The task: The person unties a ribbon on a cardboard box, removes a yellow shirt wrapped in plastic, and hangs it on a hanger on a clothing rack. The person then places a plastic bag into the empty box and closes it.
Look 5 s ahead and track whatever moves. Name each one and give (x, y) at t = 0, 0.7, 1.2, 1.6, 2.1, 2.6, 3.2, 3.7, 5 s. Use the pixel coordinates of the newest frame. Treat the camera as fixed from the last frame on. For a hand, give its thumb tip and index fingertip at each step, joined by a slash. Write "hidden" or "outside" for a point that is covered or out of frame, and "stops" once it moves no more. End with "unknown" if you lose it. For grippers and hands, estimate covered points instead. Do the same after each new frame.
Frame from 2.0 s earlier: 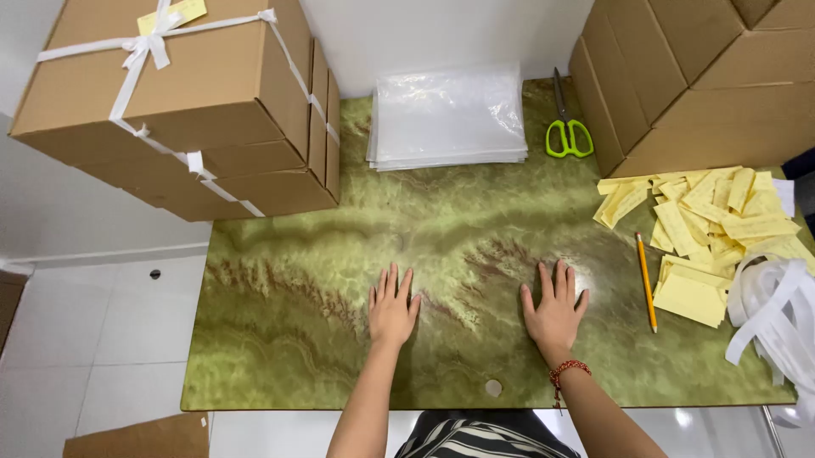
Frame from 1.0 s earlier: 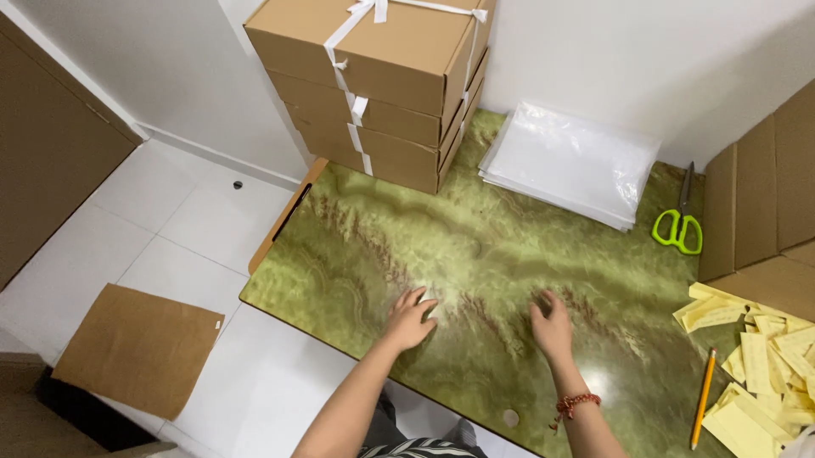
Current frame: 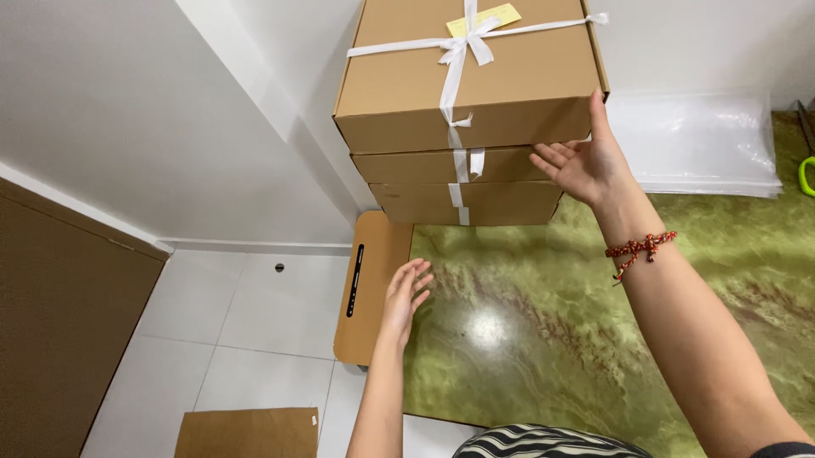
brown cardboard box: (469, 64) (577, 117) outside outside outside outside stops
yellow paper note: (484, 20) (484, 20) (484, 20) (484, 20) (484, 20) (774, 280) outside outside outside
left hand: (413, 267)/(422, 261) (412, 232)/(408, 211) (700, 256)/(642, 229) (698, 304)/(644, 290) (684, 298)/(638, 290) (755, 309)/(760, 290) outside outside outside
right hand: (601, 91)/(567, 144) (735, 170)/(708, 170) outside outside outside (799, 268)/(806, 267) outside outside outside

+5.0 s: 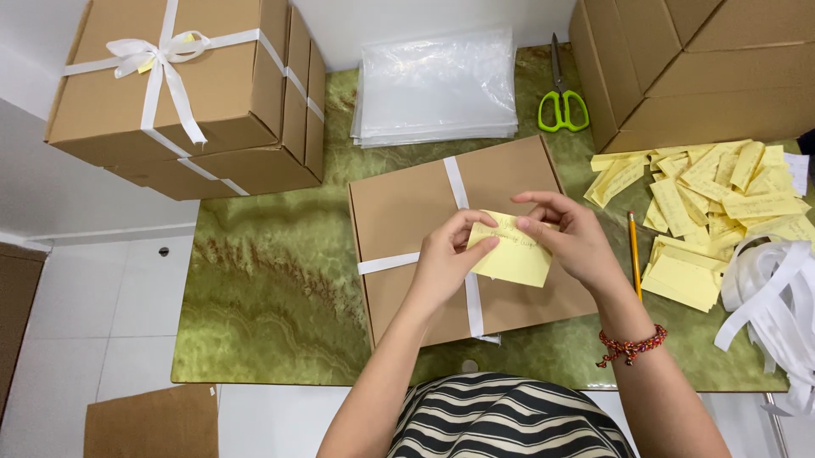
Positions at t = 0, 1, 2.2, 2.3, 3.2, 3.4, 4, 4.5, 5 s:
yellow paper note: (512, 249) (511, 238) (515, 259) (516, 261) (518, 268) (521, 274) (523, 273) (589, 321) (629, 321)
left hand: (499, 244)/(494, 224) (499, 242)/(492, 224) (497, 245)/(494, 233) (498, 250)/(494, 239) (494, 253)/(493, 246) (496, 255)/(497, 250) (499, 258)/(494, 257) (585, 298)/(571, 296) (624, 300)/(612, 298)
right hand: (517, 224)/(517, 197) (515, 245)/(517, 209) (520, 248)/(516, 236) (521, 252)/(517, 239) (521, 257)/(517, 245) (517, 263)/(512, 256) (545, 258)/(546, 257) (591, 308)/(590, 303) (690, 325)/(682, 321)

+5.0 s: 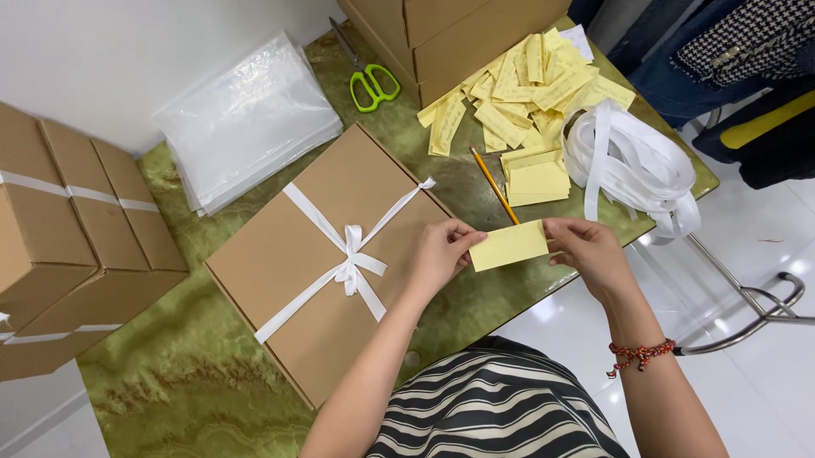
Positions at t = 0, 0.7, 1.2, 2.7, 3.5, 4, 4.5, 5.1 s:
yellow paper note: (508, 246) (533, 181) stops
white ribbon: (350, 261) (350, 261) (341, 265) (323, 272) (334, 280) (356, 255) (354, 245) (300, 285)
left hand: (485, 237)/(479, 239) (411, 230)/(416, 224) (335, 279)/(337, 279) (270, 329)/(246, 326) (349, 276)/(339, 268) (329, 252)/(327, 238) (331, 209)/(310, 206) (183, 269)/(189, 259)
right hand: (547, 226)/(543, 224) (555, 189)/(577, 181) (408, 222)/(408, 216) (381, 237)/(387, 207) (350, 312)/(349, 299) (427, 215)/(422, 213) (459, 220)/(465, 206) (406, 224)/(405, 199)

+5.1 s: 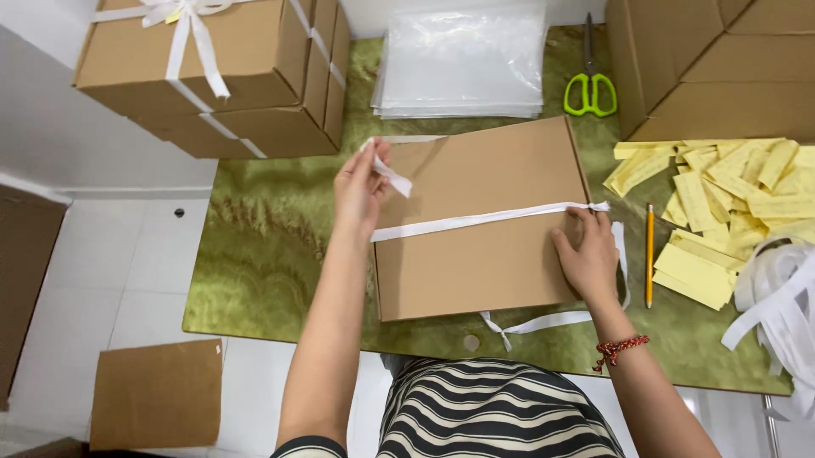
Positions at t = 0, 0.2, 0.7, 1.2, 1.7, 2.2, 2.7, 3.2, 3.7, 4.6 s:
brown cardboard box: (481, 220) (481, 220) (484, 218) (491, 210) (488, 203) (459, 255) (418, 284) (460, 293) (511, 246) (452, 169)
white ribbon: (471, 219) (461, 223) (452, 224) (452, 224) (452, 224) (394, 262) (334, 289) (273, 263) (256, 322) (284, 334)
left hand: (375, 145)/(378, 141) (291, 175)/(290, 168) (386, 263)/(381, 261) (396, 270)/(388, 278) (392, 271)/(369, 266) (404, 257)/(392, 248) (368, 275)/(356, 265) (283, 188)/(288, 187) (213, 236)/(216, 238) (249, 286)/(255, 286)
right hand: (557, 232)/(570, 211) (552, 234)/(567, 213) (578, 271)/(631, 263) (549, 277)/(550, 291) (516, 254)/(515, 262) (528, 276)/(527, 283) (481, 279)/(482, 279) (532, 293)/(528, 300) (572, 302)/(564, 303) (464, 292)/(497, 290)

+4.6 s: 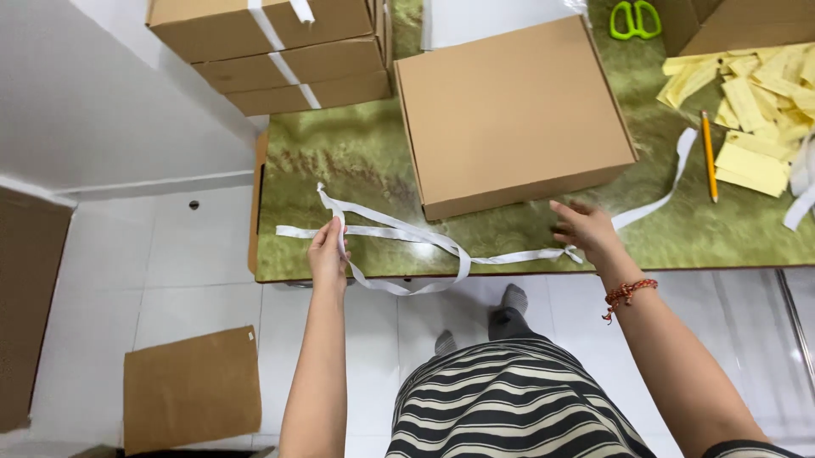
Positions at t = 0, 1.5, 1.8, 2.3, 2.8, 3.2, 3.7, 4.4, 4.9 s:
white ribbon: (401, 238) outside outside outside outside outside outside outside outside
left hand: (337, 217)/(338, 222) (358, 407)/(347, 388) (291, 444)/(282, 430) outside outside outside outside/(165, 439) outside/(290, 430) outside
right hand: (548, 202)/(571, 204) (359, 409)/(350, 409) outside/(255, 440) outside outside outside/(130, 445) outside outside (307, 411)/(301, 403)

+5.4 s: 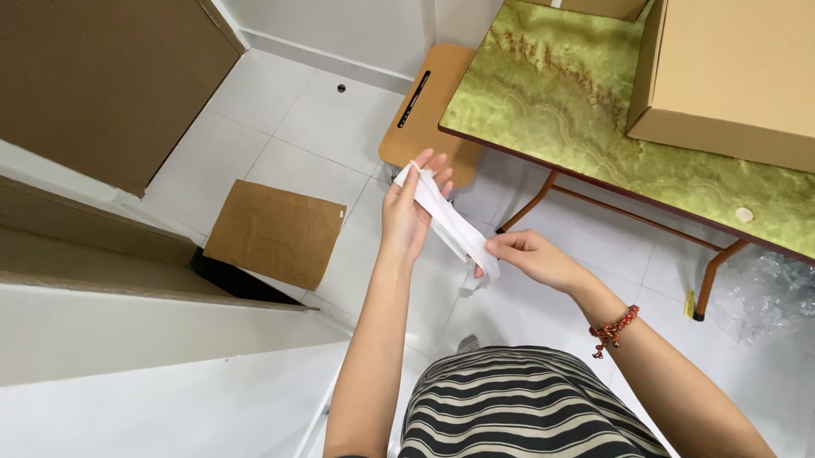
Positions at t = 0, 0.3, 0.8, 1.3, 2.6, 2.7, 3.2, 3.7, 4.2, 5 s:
brown cardboard box: (735, 74) (735, 74) (735, 74) (735, 74) (735, 74) (735, 74) (735, 74) (735, 74) (812, 63) (748, 91)
white ribbon: (448, 223) (455, 215) (574, 201) (787, 205) outside outside outside outside outside hidden
left hand: (415, 168)/(431, 151) (406, 178)/(427, 166) (516, 196)/(547, 205) (729, 259)/(726, 250) outside outside outside outside (780, 197)/(780, 193) (607, 185)/(578, 193)
right hand: (479, 248)/(468, 261) (495, 244)/(481, 242) (576, 191)/(564, 176) outside outside outside outside outside outside (814, 180)/(813, 170)

